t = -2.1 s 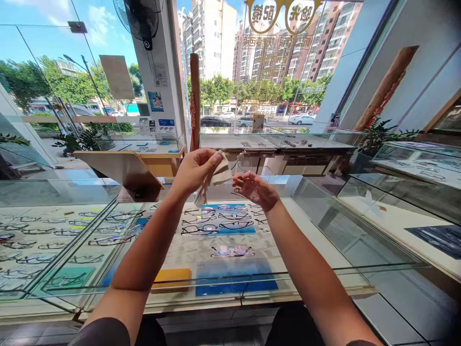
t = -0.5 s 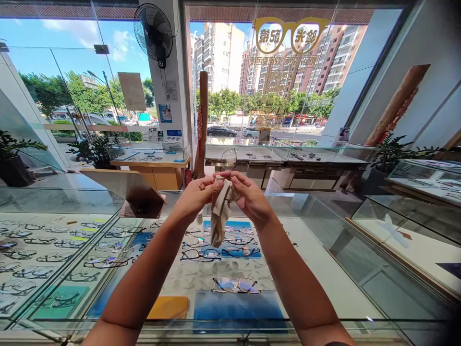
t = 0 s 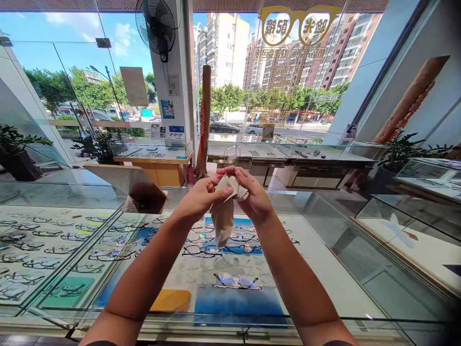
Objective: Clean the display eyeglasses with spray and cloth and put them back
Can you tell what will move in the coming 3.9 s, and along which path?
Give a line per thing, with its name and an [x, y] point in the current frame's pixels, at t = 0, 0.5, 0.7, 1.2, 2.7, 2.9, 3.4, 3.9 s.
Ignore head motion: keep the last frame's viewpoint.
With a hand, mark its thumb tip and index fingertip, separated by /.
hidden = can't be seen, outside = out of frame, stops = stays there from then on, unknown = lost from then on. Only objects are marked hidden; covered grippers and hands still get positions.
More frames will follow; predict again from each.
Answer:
beige cleaning cloth: [224, 207] [227, 192] [231, 197] [238, 196] [227, 212] [228, 212] [229, 211] [231, 207]
thin round metal-rimmed eyeglasses: [230, 165] [235, 168] [236, 171] [242, 173] [242, 174] [242, 173] [243, 172] [238, 175]
left hand: [237, 188]/[238, 186] [242, 185]/[236, 185] [237, 186]/[236, 195] [249, 196]/[248, 189] [240, 188]/[236, 198] [243, 197]/[240, 196] [238, 186]/[234, 200] [237, 185]/[237, 193]
right hand: [235, 171]/[225, 171] [238, 183]/[225, 179] [243, 186]/[227, 186] [247, 181]/[235, 183] [242, 179]/[230, 179] [243, 178]/[229, 177] [241, 180]/[229, 179] [237, 180]/[225, 178]

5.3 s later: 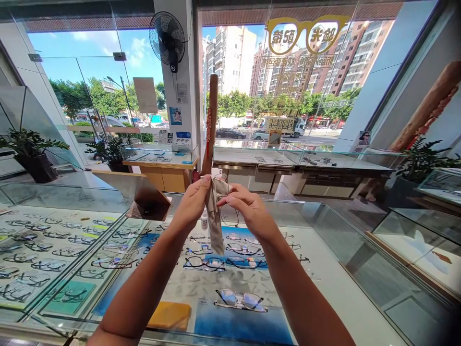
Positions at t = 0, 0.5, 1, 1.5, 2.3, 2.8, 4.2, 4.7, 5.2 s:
left hand: [213, 174]/[224, 185] [223, 184]/[225, 182] [228, 188]/[226, 188] [229, 191]/[229, 184] [229, 194]/[227, 191] [223, 188]/[226, 193] [222, 188]/[227, 187] [217, 180]/[221, 193] [224, 184]/[222, 193]
right hand: [224, 196]/[218, 205] [225, 194]/[218, 203] [223, 201]/[219, 213] [228, 196]/[225, 209] [229, 201]/[228, 216] [228, 200]/[227, 216] [231, 201]/[229, 217] [225, 204]/[222, 218] [222, 205]/[219, 219]

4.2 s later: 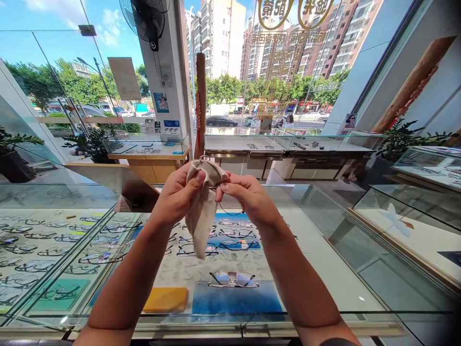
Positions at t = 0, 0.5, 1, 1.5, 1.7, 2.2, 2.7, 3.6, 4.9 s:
beige cleaning cloth: [202, 202] [202, 200] [201, 192] [181, 168] [196, 176] [200, 182] [202, 183] [188, 182] [178, 176]
thin round metal-rimmed eyeglasses: [220, 188] [214, 190] [213, 190] [226, 180] [228, 184] [230, 185] [230, 185] [228, 184] [216, 163]
left hand: [207, 172]/[214, 173] [201, 164]/[209, 179] [210, 169]/[209, 179] [196, 161]/[198, 159] [223, 185]/[209, 151] [230, 192]/[217, 161] [229, 196]/[216, 169] [218, 191]/[204, 163] [209, 170]/[187, 151]
right hand: [218, 186]/[217, 203] [212, 190]/[210, 205] [209, 192]/[207, 206] [233, 176]/[230, 193] [237, 180]/[236, 196] [236, 182]/[236, 200] [236, 183]/[235, 201] [242, 190]/[237, 188] [231, 171]/[244, 160]

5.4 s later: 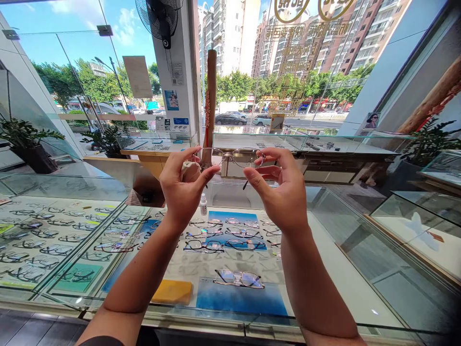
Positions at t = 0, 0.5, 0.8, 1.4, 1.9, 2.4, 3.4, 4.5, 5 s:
left hand: [220, 167]/[201, 149] [218, 167]/[197, 150] [212, 162]/[194, 146] [214, 164]/[195, 149] [215, 166]/[196, 152] [217, 165]/[198, 153] [214, 164]/[198, 151] stops
right hand: [243, 170]/[256, 156] [248, 168]/[257, 154] [250, 167]/[256, 151] [251, 166]/[259, 151] stops

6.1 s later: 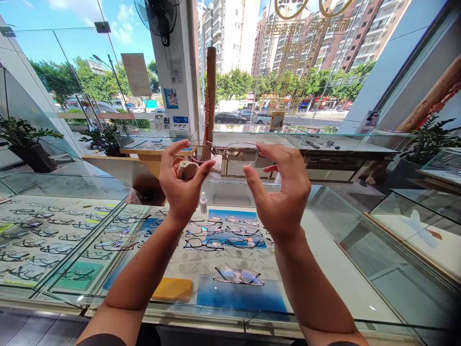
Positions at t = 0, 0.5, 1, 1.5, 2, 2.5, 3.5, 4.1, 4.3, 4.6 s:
beige cleaning cloth: [187, 171] [189, 175] [190, 174] [190, 178] [199, 182] [200, 184] outside outside [18, 322] hidden
thin round metal-rimmed eyeglasses: [224, 152] [223, 155] [224, 156] [223, 159] [235, 175] [234, 182] [194, 299] [136, 275] [109, 249] [121, 234]
left hand: [216, 161]/[189, 143] [216, 165]/[190, 145] [218, 165]/[193, 143] [220, 167]/[193, 145] [231, 177]/[215, 147] [236, 193]/[221, 154] [194, 313]/[196, 303] [141, 288]/[140, 279] [111, 259]/[111, 254] [111, 246]/[112, 241]
right hand: [249, 170]/[252, 146] [264, 158]/[256, 151] [265, 156]/[258, 151] [266, 156]/[258, 152] [250, 169]/[244, 168] [239, 180]/[237, 183] [195, 314]/[188, 308] [251, 306]/[271, 335] [275, 257]/[298, 278] [277, 255]/[296, 275]

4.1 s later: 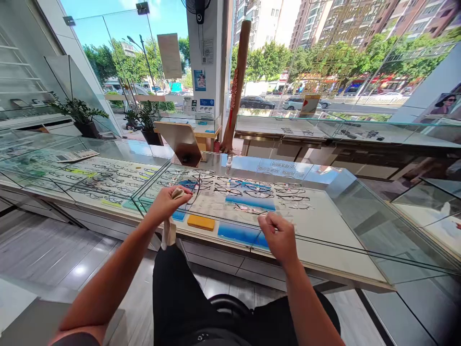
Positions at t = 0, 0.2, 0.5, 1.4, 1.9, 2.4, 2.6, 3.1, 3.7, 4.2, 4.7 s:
beige cleaning cloth: [169, 226] [133, 203] hidden hidden [150, 184] [207, 166] [230, 170] [231, 176] stops
thin round metal-rimmed eyeglasses: [190, 192] [170, 182] [170, 180] hidden hidden hidden hidden hidden hidden hidden hidden
dark red-framed eyeglasses: hidden hidden hidden hidden hidden [222, 143] [241, 151] [245, 160] [247, 164] stops
left hand: [195, 197]/[191, 197] [172, 186]/[169, 186] [165, 185]/[165, 184] [166, 182]/[168, 181] [168, 178]/[166, 177] [223, 143]/[215, 146] [243, 147]/[235, 151] [246, 162]/[241, 165] [249, 167]/[244, 169] stops
right hand: [259, 217]/[270, 233] [281, 205]/[297, 220] [283, 206]/[296, 221] [284, 208]/[295, 222] [283, 207]/[295, 222] [283, 196]/[292, 213] [267, 169]/[280, 184] [247, 167]/[247, 168] [249, 166]/[248, 168] stops

